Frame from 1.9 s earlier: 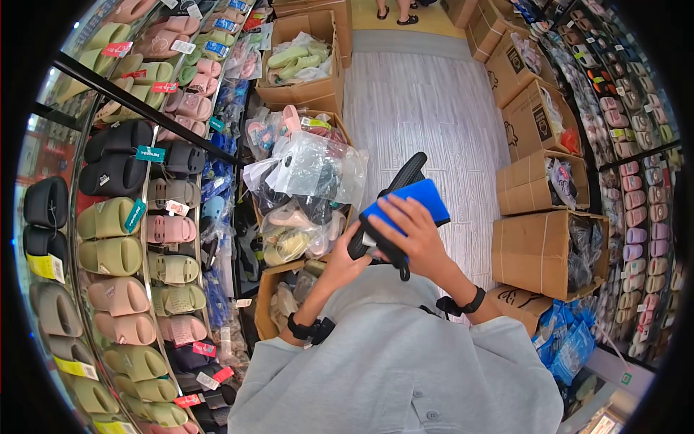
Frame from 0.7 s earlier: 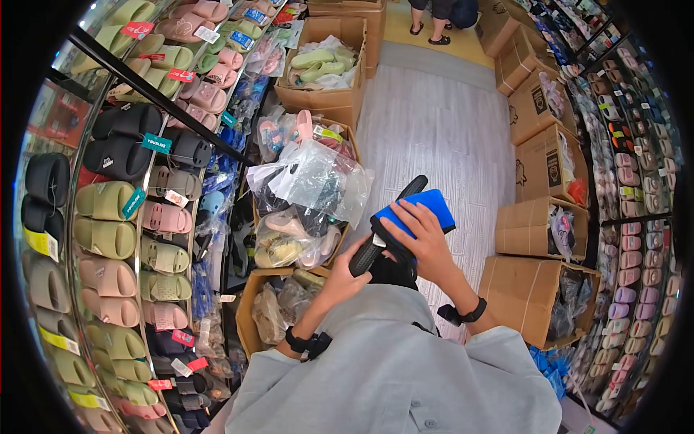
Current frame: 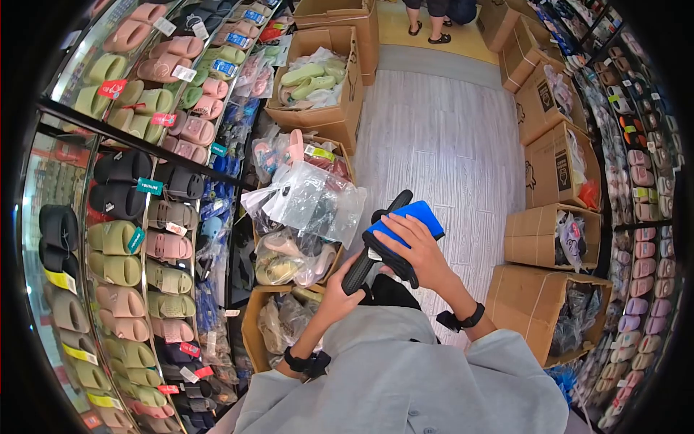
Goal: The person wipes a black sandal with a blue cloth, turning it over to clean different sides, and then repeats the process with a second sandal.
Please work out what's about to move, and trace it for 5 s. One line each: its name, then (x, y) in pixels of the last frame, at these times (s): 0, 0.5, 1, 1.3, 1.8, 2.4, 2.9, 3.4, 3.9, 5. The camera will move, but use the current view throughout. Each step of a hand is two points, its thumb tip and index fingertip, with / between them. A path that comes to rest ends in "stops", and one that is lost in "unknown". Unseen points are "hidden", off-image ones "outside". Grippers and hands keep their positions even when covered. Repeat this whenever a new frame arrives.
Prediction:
black sandal: (375, 242) (405, 230) (427, 218) (426, 215) (425, 220) (430, 225) (426, 228) (432, 227) (430, 244) (484, 280)
blue cloth with black trim: (406, 232) (436, 224) (468, 216) (456, 221) (454, 231) (463, 234) (450, 249) (441, 262) (486, 242) (508, 307)
left hand: (361, 291)/(360, 256) (384, 280)/(386, 241) (400, 267)/(408, 228) (400, 264)/(405, 227) (400, 267)/(404, 231) (404, 273)/(409, 238) (397, 278)/(403, 249) (397, 283)/(401, 253) (403, 293)/(410, 254) (436, 303)/(445, 279)

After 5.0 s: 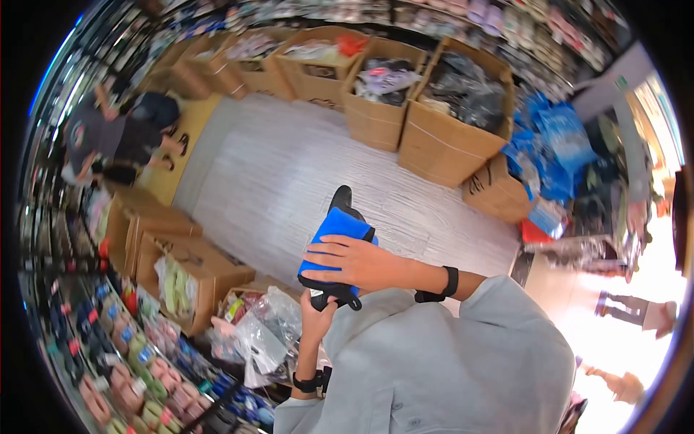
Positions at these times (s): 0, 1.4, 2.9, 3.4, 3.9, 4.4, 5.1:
black sandal: (334, 241) (422, 307) (464, 356) (441, 338) (436, 310) (416, 274) (326, 266)
blue cloth with black trim: (337, 247) (393, 342) (473, 403) (475, 390) (283, 275) (462, 269) (356, 255)
left hand: (332, 301)/(317, 283) (360, 317)/(384, 292) (418, 345)/(445, 348) (410, 325)/(434, 326) (376, 288)/(393, 286) (380, 285)/(405, 267) (307, 298)/(315, 267)
right hand: (339, 291)/(306, 272) (356, 341)/(362, 321) (447, 388)/(482, 388) (465, 363)/(495, 363) (246, 310)/(207, 252) (420, 275)/(436, 244) (328, 272)/(324, 247)

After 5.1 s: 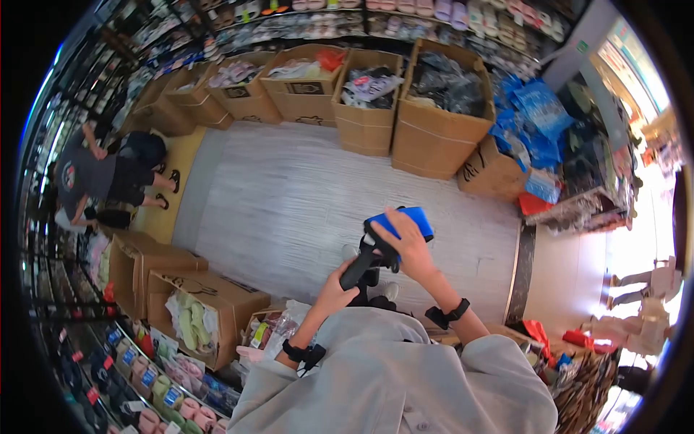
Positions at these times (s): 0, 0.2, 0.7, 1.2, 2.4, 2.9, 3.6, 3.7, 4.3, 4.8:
black sandal: (369, 253) (337, 239) (232, 221) (173, 218) (71, 269) (102, 273) (101, 269) (99, 269) (100, 273) (102, 275)
blue cloth with black trim: (403, 228) (349, 217) (214, 198) (155, 199) (59, 254) (91, 258) (86, 255) (85, 257) (87, 265) (86, 263)
left hand: (356, 288)/(358, 257) (331, 276)/(328, 246) (243, 257)/(228, 232) (186, 241)/(175, 231) (83, 280)/(75, 278) (108, 277)/(104, 279) (104, 274)/(104, 274) (102, 275)/(101, 274) (106, 282)/(103, 280) (106, 283)/(104, 281)
right hand: (378, 252)/(373, 226) (333, 249)/(321, 223) (224, 230)/(200, 216) (166, 220)/(149, 215) (66, 264)/(57, 260) (97, 263)/(89, 265) (91, 262)/(85, 263) (91, 265)/(84, 266) (93, 275)/(86, 276) (91, 273)/(85, 272)

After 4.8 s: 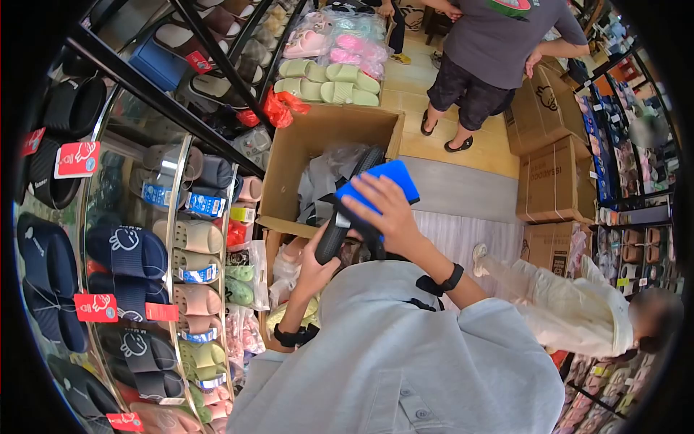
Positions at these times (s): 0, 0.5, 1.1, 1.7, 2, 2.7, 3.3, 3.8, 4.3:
black sandal: (345, 212) (340, 214) (343, 218) (347, 223) (348, 226) (358, 227) (362, 212) (353, 214) (352, 225)
blue cloth with black trim: (377, 194) (376, 191) (374, 193) (372, 208) (374, 212) (369, 238) (363, 243) (360, 231) (374, 219)
left hand: (335, 259)/(331, 223) (335, 262)/(330, 224) (337, 263)/(333, 227) (343, 266)/(336, 232) (342, 269)/(338, 237) (345, 278)/(345, 255) (354, 274)/(342, 243) (341, 268)/(334, 238) (344, 275)/(337, 240)
right hand: (351, 230)/(345, 197) (350, 219)/(347, 185) (348, 228)/(340, 194) (350, 245)/(335, 213) (367, 248)/(340, 218) (368, 271)/(338, 251) (361, 272)/(331, 259) (355, 264)/(326, 244) (353, 254)/(339, 221)

